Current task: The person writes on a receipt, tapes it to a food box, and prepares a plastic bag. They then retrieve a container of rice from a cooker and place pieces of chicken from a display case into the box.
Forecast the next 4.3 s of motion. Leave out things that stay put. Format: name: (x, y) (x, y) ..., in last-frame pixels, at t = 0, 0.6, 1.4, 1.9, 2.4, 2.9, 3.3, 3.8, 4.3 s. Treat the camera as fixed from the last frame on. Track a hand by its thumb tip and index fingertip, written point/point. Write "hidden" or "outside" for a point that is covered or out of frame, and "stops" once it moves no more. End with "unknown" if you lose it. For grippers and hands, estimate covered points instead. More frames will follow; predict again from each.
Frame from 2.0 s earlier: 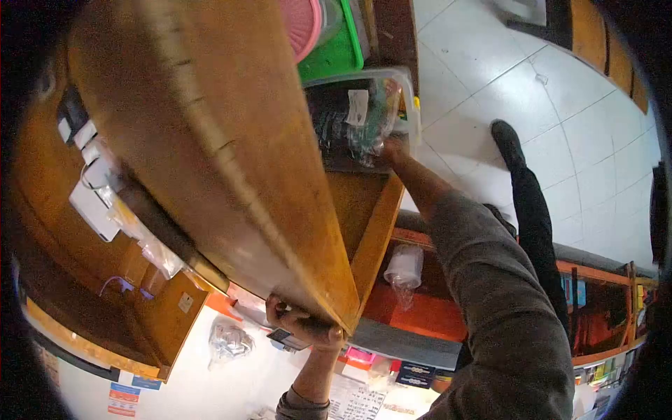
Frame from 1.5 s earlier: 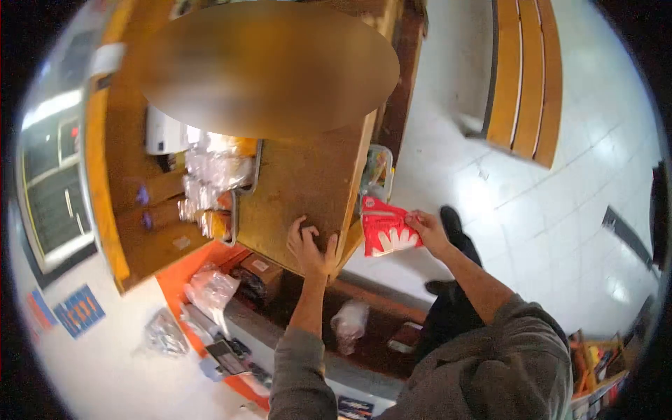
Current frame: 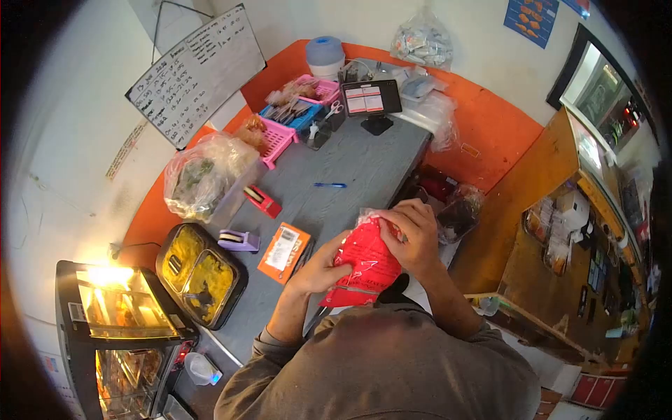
red disposable glove packet: (364, 262) (445, 133) (399, 75) (419, 80) (432, 97) (427, 106) (422, 103) (426, 117) (420, 115)
left hand: (351, 269)/(362, 236) (427, 165)/(437, 151) (403, 112)/(404, 106) (413, 124)/(415, 117) (422, 115)/(423, 115) (426, 126)/(426, 113) (416, 128)/(418, 118) (419, 136)/(420, 122) (416, 148)/(413, 120)
right hand: (385, 227)/(384, 211) (452, 180)/(449, 162) (445, 108)/(439, 95) (446, 85)/(441, 91) (432, 104)/(431, 88) (438, 111)/(437, 102) (427, 110)/(425, 96) (443, 92)/(444, 90) (442, 97)/(446, 88)

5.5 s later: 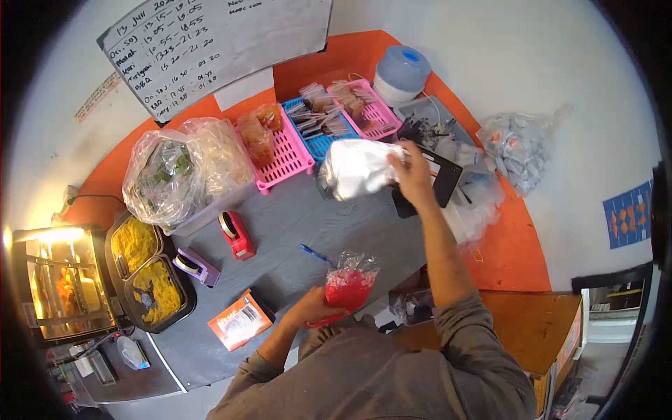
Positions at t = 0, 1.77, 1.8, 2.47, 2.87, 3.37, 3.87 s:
red disposable glove packet: (346, 288) (441, 304) (441, 304) (427, 308) stops
bundle of clear plastic gloves: (359, 168) (338, 181) stops
single clear plastic glove: hidden hidden hidden hidden (339, 171) (325, 159) (378, 262)
left hand: (346, 309)/(344, 295) (411, 289)/(411, 280) (410, 284)/(411, 275) (344, 176)/(338, 173) (342, 181)/(335, 177) (303, 134)/(302, 141) (350, 278)/(344, 274)
right hand: (390, 156)/(390, 151) (431, 303)/(433, 303) (430, 304)/(431, 303) (427, 341)/(423, 341) (433, 318)/(433, 316) (448, 306)/(447, 303) (402, 271)/(399, 242)

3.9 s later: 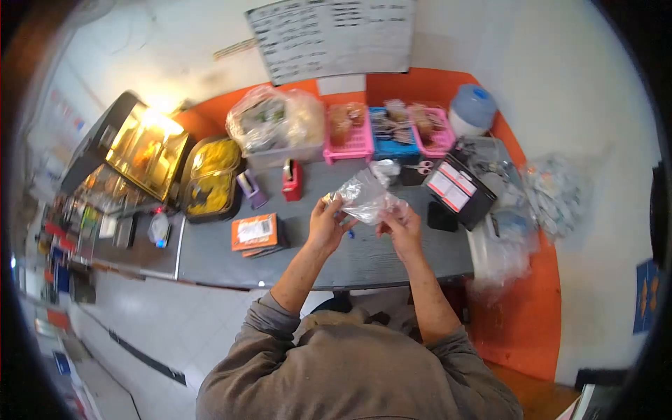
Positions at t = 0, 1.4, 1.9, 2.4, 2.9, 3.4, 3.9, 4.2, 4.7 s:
bundle of clear plastic gloves: (384, 171) (381, 166) (385, 163) (408, 168) stops
single clear plastic glove: (365, 199) (288, 215) (291, 215) (297, 221) (294, 218) (278, 208) (260, 231) (272, 204) (252, 219)
left hand: (337, 198)/(336, 197) (277, 215)/(272, 212) (278, 217)/(273, 214) (282, 222)/(276, 219) (279, 220)/(275, 219) (256, 211)/(255, 208) (262, 238)/(265, 233) (245, 230)/(244, 221) (249, 238)/(248, 230)
right hand: (382, 217)/(389, 195) (365, 172)/(379, 163) (386, 151)/(393, 148) (411, 155)/(415, 149) (412, 168)/(414, 164) (288, 210)/(287, 188) (269, 230)/(258, 220) (274, 204)/(271, 198) (254, 219)/(256, 211)

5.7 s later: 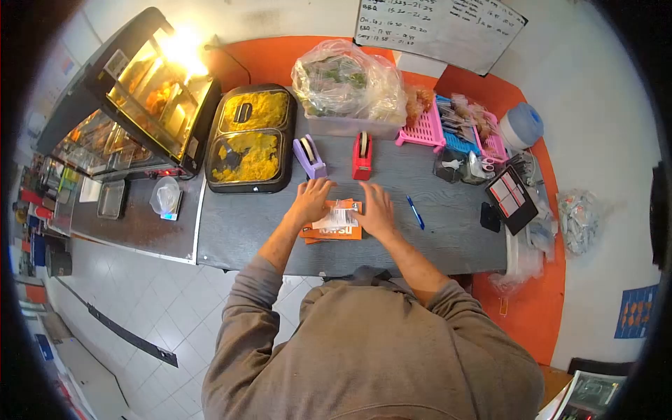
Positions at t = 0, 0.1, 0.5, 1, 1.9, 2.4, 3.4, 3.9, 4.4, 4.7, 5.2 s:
stack of orange and navy food boxes: (333, 219) (332, 219) (340, 227) (408, 241) stops
clear plastic carrier bag: hidden hidden hidden hidden (556, 269) (566, 276) (536, 280) (509, 274) (476, 279) (442, 290) (385, 296)
left hand: (332, 204)/(332, 188) (342, 204)/(337, 194) (340, 203)/(346, 218) (410, 242)/(391, 233) (494, 234)/(487, 219) (551, 254)/(549, 240) (522, 260)/(521, 261) (511, 283)/(517, 281) (461, 282)/(460, 281) (421, 294)/(420, 291) (378, 301)/(380, 298)
right hand: (352, 212)/(362, 187) (358, 221)/(369, 216) (360, 219)/(351, 230) (490, 232)/(487, 231) (571, 260)/(568, 261) (589, 266)/(588, 267) (558, 290)/(550, 284) (519, 274)/(516, 260) (491, 256)/(487, 254) (453, 263)/(450, 257) (393, 267)/(395, 258)

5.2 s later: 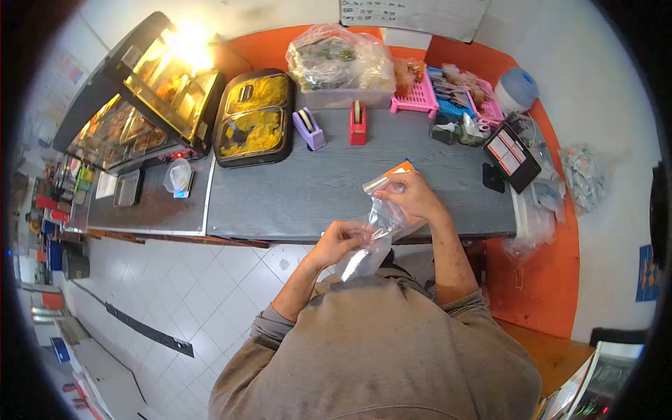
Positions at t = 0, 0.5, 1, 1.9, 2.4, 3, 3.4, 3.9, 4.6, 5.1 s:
stack of orange and navy food boxes: (399, 178) (399, 178) (399, 178) (399, 178) (399, 178) (399, 178) (399, 178) (399, 178) (399, 192) (410, 201)
clear plastic carrier bag: (375, 231) (351, 218) (336, 188) (325, 135) (358, 258) (353, 201) (320, 183) (306, 192) (328, 191) (326, 193)
left hand: (369, 238)/(371, 236) (355, 217)/(353, 213) (283, 220)/(279, 230) (292, 199)/(289, 195) (301, 259)/(316, 250) (301, 223)/(302, 224) (292, 198)/(291, 203) (299, 192)/(289, 178) (331, 204)/(325, 198) (404, 193)/(399, 192)
right hand: (378, 197)/(381, 190) (357, 198)/(368, 192) (405, 141)/(411, 143) (399, 176)/(387, 174) (420, 225)/(414, 232) (406, 155)/(403, 159) (346, 155)/(350, 156) (321, 220)/(310, 186) (386, 164)/(394, 155) (421, 188)/(412, 193)

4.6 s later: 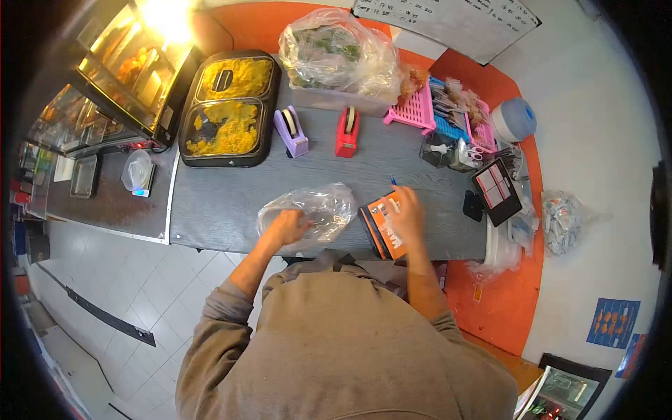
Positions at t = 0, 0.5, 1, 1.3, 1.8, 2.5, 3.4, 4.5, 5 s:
stack of orange and navy food boxes: (386, 225) (391, 227) (370, 219) (319, 199) (310, 207) (313, 206) (304, 209) (358, 217) (424, 193)
clear plastic carrier bag: (310, 214) (307, 216) (295, 217) (294, 227) (301, 220) (311, 209) (309, 205) (336, 212) (386, 177)
left hand: (312, 231)/(304, 220) (391, 228)/(384, 220) (273, 222)/(259, 222) (284, 235)/(287, 233) (289, 239)/(295, 242) (291, 236)/(302, 233) (261, 212)/(253, 200) (344, 193)/(350, 178) (394, 126)/(400, 135)
right hand: (381, 201)/(390, 191) (408, 220)/(396, 222) (403, 220)/(385, 211) (341, 204)/(326, 202) (325, 211)/(330, 195) (328, 173)/(329, 174) (363, 184)/(367, 170) (308, 210)/(326, 199) (418, 215)/(456, 215)

